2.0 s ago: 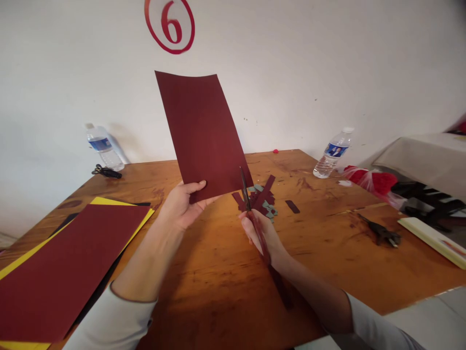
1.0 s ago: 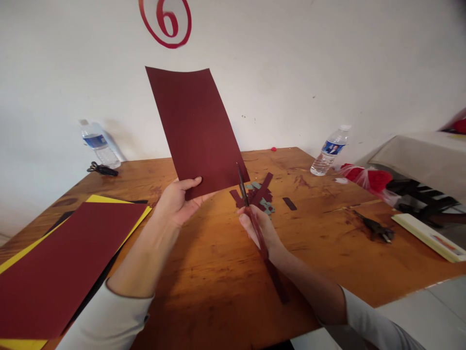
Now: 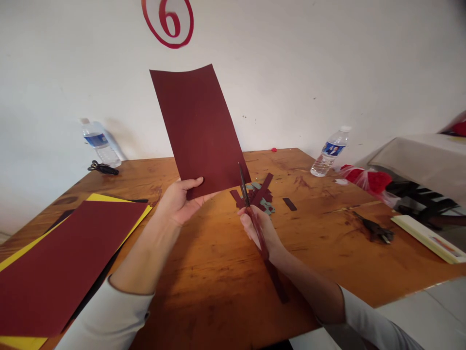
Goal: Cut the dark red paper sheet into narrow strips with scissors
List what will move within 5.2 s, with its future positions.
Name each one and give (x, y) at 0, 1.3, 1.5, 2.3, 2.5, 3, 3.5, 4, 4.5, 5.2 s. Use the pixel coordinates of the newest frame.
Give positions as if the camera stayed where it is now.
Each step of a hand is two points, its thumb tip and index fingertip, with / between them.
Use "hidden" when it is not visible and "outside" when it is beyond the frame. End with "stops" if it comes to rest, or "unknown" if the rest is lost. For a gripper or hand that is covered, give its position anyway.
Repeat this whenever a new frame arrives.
dark red paper sheet: (199, 131) (199, 130) (199, 130) (200, 130) (199, 129) (198, 129) (206, 133) (206, 133) (212, 137) (211, 138)

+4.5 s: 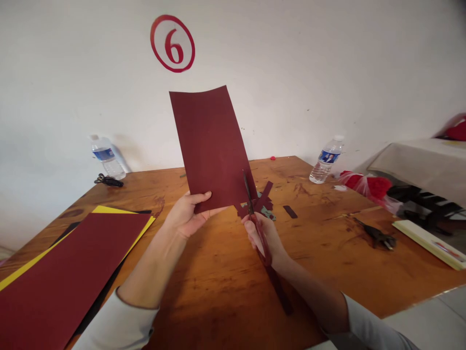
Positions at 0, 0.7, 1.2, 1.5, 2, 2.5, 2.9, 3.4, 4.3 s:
dark red paper sheet: (213, 150) (212, 151) (216, 152) (216, 153) (217, 154) (222, 155) (223, 157) (223, 158) (227, 160)
left hand: (213, 192)/(210, 172) (213, 193)/(210, 174) (216, 196)/(213, 175) (216, 196)/(213, 175) (216, 196)/(213, 174) (220, 199)/(216, 177) (220, 199)/(217, 178) (220, 199)/(217, 179) (222, 202)/(221, 182)

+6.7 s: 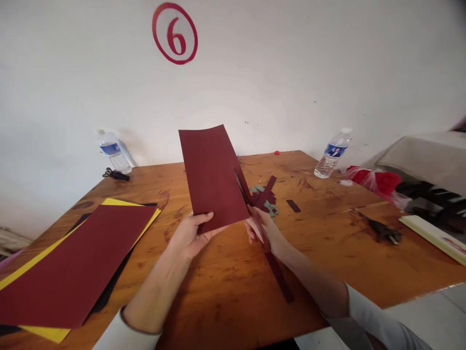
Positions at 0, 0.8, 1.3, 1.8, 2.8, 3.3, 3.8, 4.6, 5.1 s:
left hand: (215, 214)/(211, 194) (219, 218)/(216, 203) (218, 218)/(215, 206) (218, 218)/(216, 207) (218, 218)/(216, 201) (218, 218)/(216, 202) (218, 218)/(216, 202) (220, 219)/(217, 203) (221, 220)/(218, 205)
right hand: (243, 210)/(249, 220) (244, 220)/(249, 226) (243, 219)/(250, 227) (242, 216)/(250, 227) (242, 217)/(250, 226) (245, 219)/(250, 226) (243, 218)/(250, 225) (244, 218)/(248, 223) (243, 212)/(249, 224)

